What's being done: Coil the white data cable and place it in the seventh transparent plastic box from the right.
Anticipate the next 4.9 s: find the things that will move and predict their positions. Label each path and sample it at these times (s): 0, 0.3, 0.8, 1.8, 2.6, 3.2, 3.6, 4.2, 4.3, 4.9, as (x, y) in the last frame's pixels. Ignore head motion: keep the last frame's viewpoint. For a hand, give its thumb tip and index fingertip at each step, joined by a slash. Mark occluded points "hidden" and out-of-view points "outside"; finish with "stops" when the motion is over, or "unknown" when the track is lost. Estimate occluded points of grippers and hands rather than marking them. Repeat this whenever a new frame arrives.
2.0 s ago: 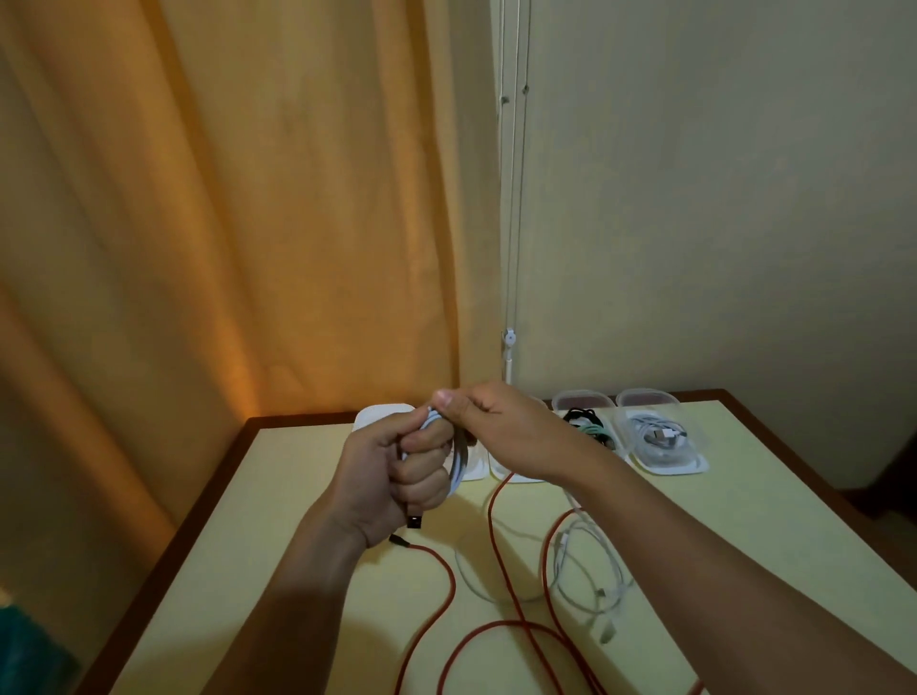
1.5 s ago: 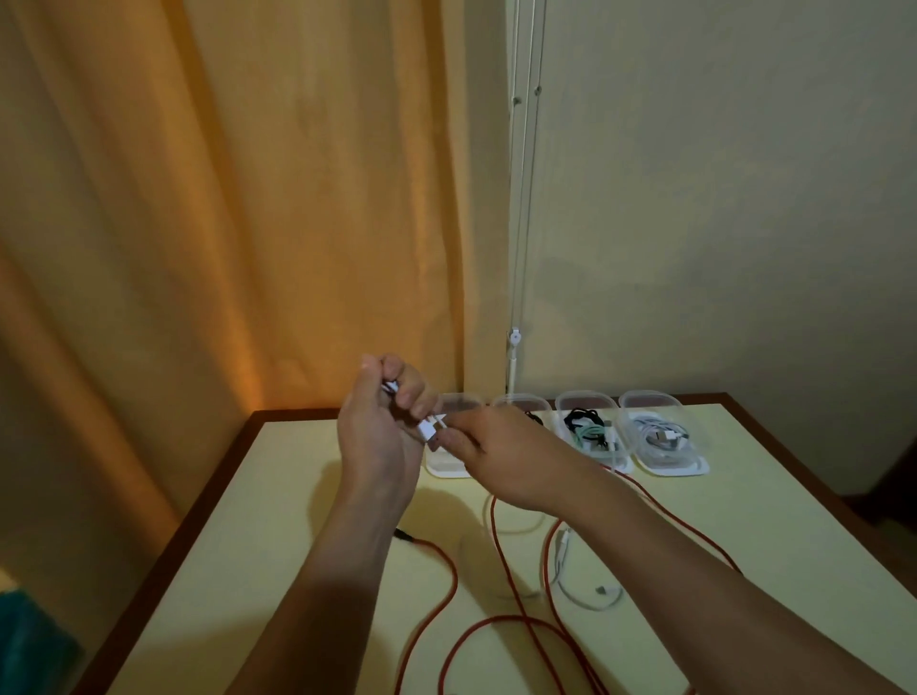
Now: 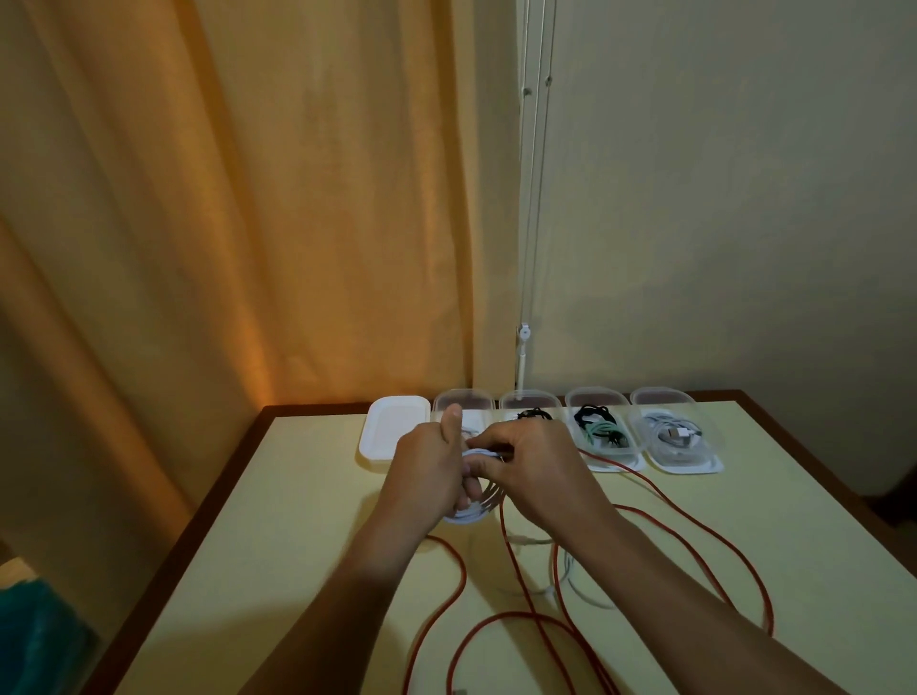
white data cable: (476, 487) (484, 473) (483, 507) (488, 487) (479, 481) (468, 483) (484, 488) (485, 472) (486, 470) (490, 480)
left hand: (449, 401)/(475, 472) (453, 417)/(475, 444) (461, 461)/(472, 498) (472, 452)/(488, 465) (464, 452)/(475, 463) (456, 456)/(467, 473) (459, 453)/(481, 474) (457, 442)/(479, 459) stops
right hand: (460, 455)/(462, 453) (480, 437)/(477, 450) (488, 458)/(478, 466) (493, 467)/(482, 482) (499, 454)/(496, 490) (510, 447)/(505, 482) (516, 452)/(510, 457) (502, 462)/(496, 455) (505, 460)/(494, 455) (478, 489)/(468, 454)

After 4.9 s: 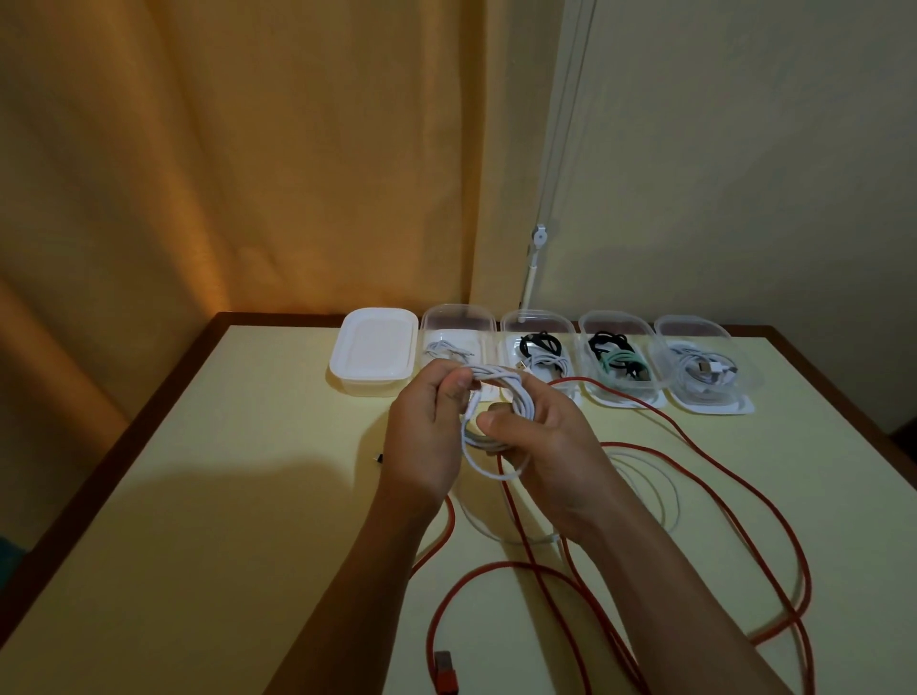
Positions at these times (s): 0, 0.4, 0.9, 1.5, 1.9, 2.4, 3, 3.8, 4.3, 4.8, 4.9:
white data cable: (496, 410) (470, 394) (474, 384) (500, 383) (494, 392) (494, 382) (486, 374) (499, 373) (492, 380) (489, 390) (482, 386)
left hand: (455, 366)/(479, 374) (427, 357)/(452, 374) (426, 355)/(456, 374) (461, 371)/(490, 383) (465, 384)/(465, 385) (453, 375)/(463, 382) (454, 379)/(476, 388) (462, 378)/(488, 383) (445, 379)/(474, 383) (444, 386)/(463, 390) (435, 384)/(451, 384)
right hand: (481, 421)/(469, 376) (489, 409)/(487, 364) (520, 376)/(531, 378) (523, 381)/(533, 358) (513, 384)/(522, 345) (490, 406)/(484, 365) (520, 391)/(524, 381) (510, 386)/(502, 372) (502, 386)/(494, 381) (519, 387)/(520, 383) (512, 385)/(512, 386)

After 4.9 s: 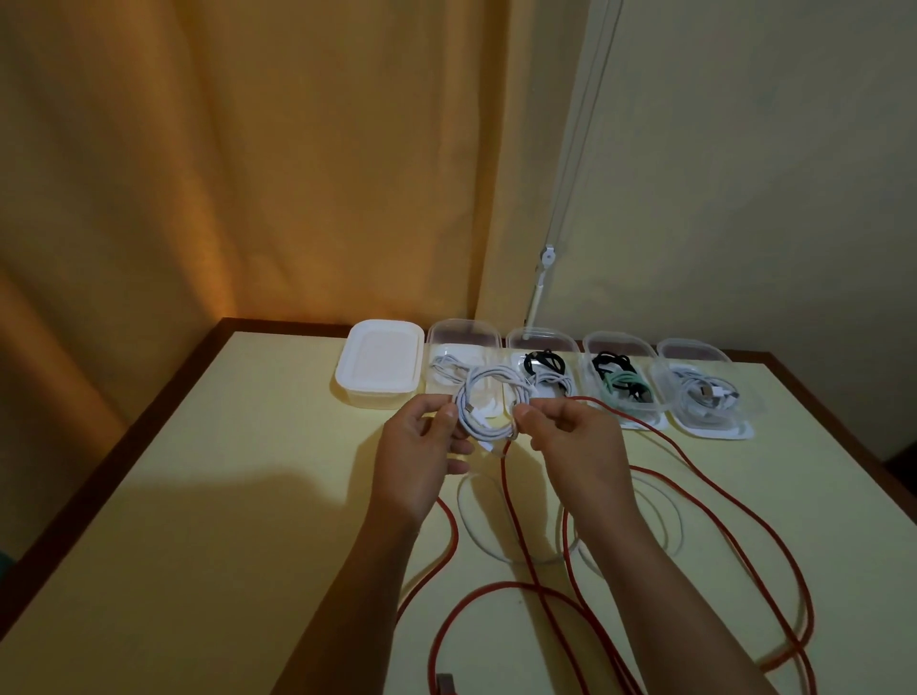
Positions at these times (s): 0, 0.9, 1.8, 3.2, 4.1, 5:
white data cable: (491, 403) (447, 388) (461, 357) (442, 369) (460, 369) (460, 369)
transparent plastic box: (380, 365) (380, 365) (380, 365) (380, 365) (358, 372) (243, 355)
white plastic lid: (380, 357) (380, 357) (380, 357) (380, 357) (358, 361) (353, 360)
left hand: (445, 399)/(460, 399) (433, 403)/(426, 390) (431, 435)/(451, 428) (373, 413)/(369, 386) (365, 402)/(305, 370) (272, 379)/(237, 373)
right hand: (521, 403)/(521, 404) (473, 371)/(471, 373) (478, 337)/(485, 346) (444, 347)/(448, 360) (382, 391)/(358, 386) (376, 372)/(364, 374)

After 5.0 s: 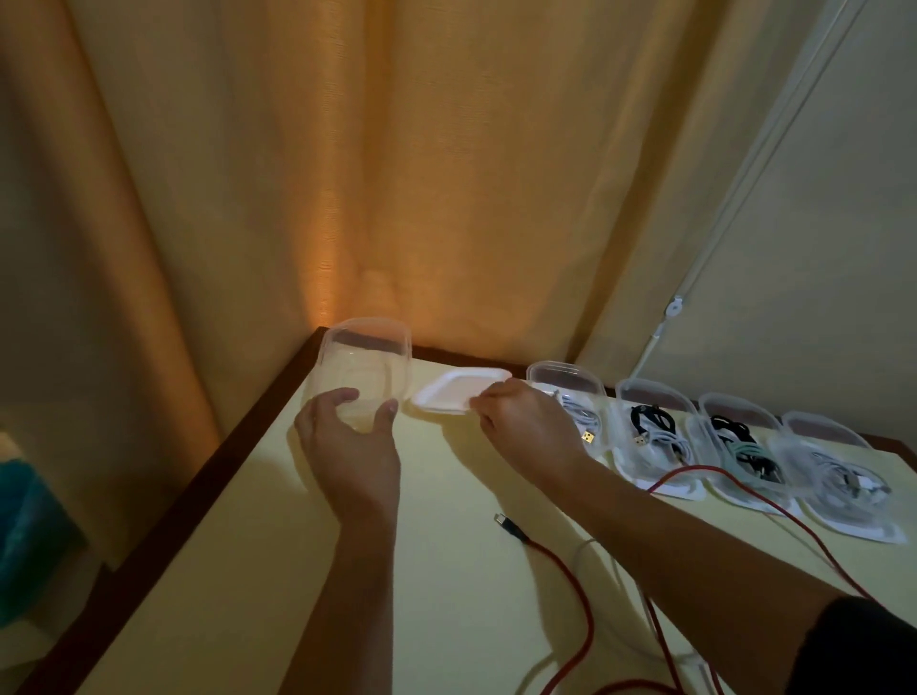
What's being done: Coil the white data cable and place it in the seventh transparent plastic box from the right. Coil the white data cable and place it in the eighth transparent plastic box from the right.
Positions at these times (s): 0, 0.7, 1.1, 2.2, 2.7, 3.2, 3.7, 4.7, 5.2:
white data cable: (681, 652) (681, 652) (681, 652) (745, 617) (745, 618) (823, 575) outside (804, 662) (848, 684)
transparent plastic box: (361, 373) (452, 391) (484, 401) stops
white plastic lid: (458, 390) (489, 413) (482, 410) stops
left hand: (391, 402)/(357, 391) (466, 425)/(438, 396) (504, 442)/(478, 411) (656, 577)/(681, 583) (753, 665)/(735, 624) (688, 628)/(683, 571) (651, 584)/(639, 521) (628, 569)/(633, 530) (675, 553)/(691, 485)
right hand: (490, 408)/(474, 407) (502, 464)/(498, 433) (563, 515)/(546, 483) (782, 617)/(766, 601) (791, 619)/(827, 613) outside outside outside/(810, 606) (640, 627)/(626, 590)

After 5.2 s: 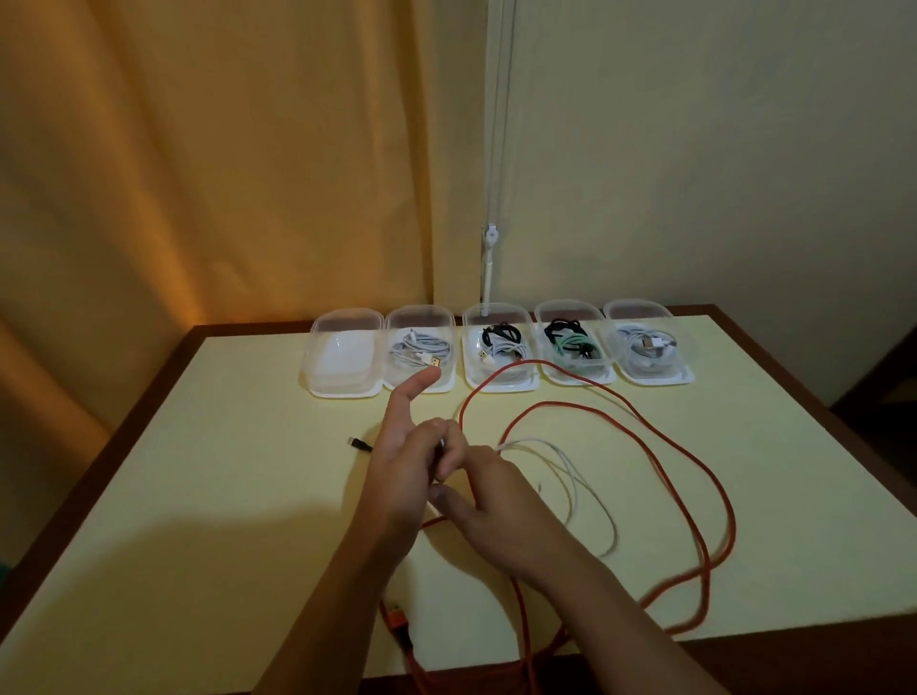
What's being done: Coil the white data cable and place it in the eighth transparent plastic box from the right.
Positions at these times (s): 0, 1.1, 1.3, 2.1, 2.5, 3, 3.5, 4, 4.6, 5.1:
white data cable: (552, 473) (473, 421) (482, 419) (522, 404) (499, 436) (408, 439) (422, 411) (432, 448) (458, 435) (432, 391)
left hand: (439, 422)/(447, 370) (377, 370)/(397, 387) (377, 367)/(388, 426) (515, 442)/(515, 481) (479, 408)/(527, 449) (375, 365)/(389, 369) (306, 356)/(355, 365) (382, 361)/(407, 364) (405, 351)/(408, 404) (408, 381)/(417, 404)
right hand: (428, 482)/(421, 460) (485, 425)/(484, 424) (491, 417)/(503, 424) (529, 376)/(537, 342) (519, 379)/(498, 381) (479, 489)/(461, 513) (541, 405)/(511, 407) (504, 406)/(506, 406) (507, 381)/(493, 398) (471, 376)/(465, 367)

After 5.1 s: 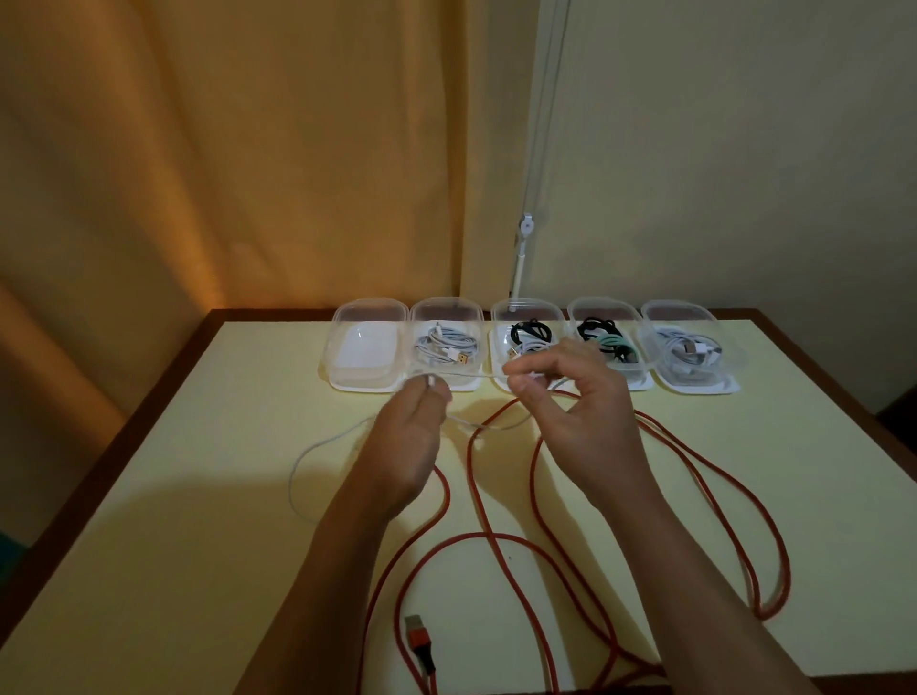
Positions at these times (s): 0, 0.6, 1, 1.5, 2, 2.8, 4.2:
white data cable: (466, 394) (446, 426) (448, 388) (442, 411) (478, 403) (459, 424) (472, 450)
left hand: (438, 381)/(448, 406) (426, 387)/(398, 410) (429, 392)/(432, 417) (419, 360)/(393, 390) (467, 375)/(461, 456) (454, 393)/(438, 434) (486, 467)/(494, 481)
right hand: (510, 379)/(505, 370) (474, 406)/(485, 423) (483, 387)/(489, 389) (472, 409)/(466, 425) (501, 387)/(495, 376) (483, 407)/(484, 425) (480, 425)/(452, 417)

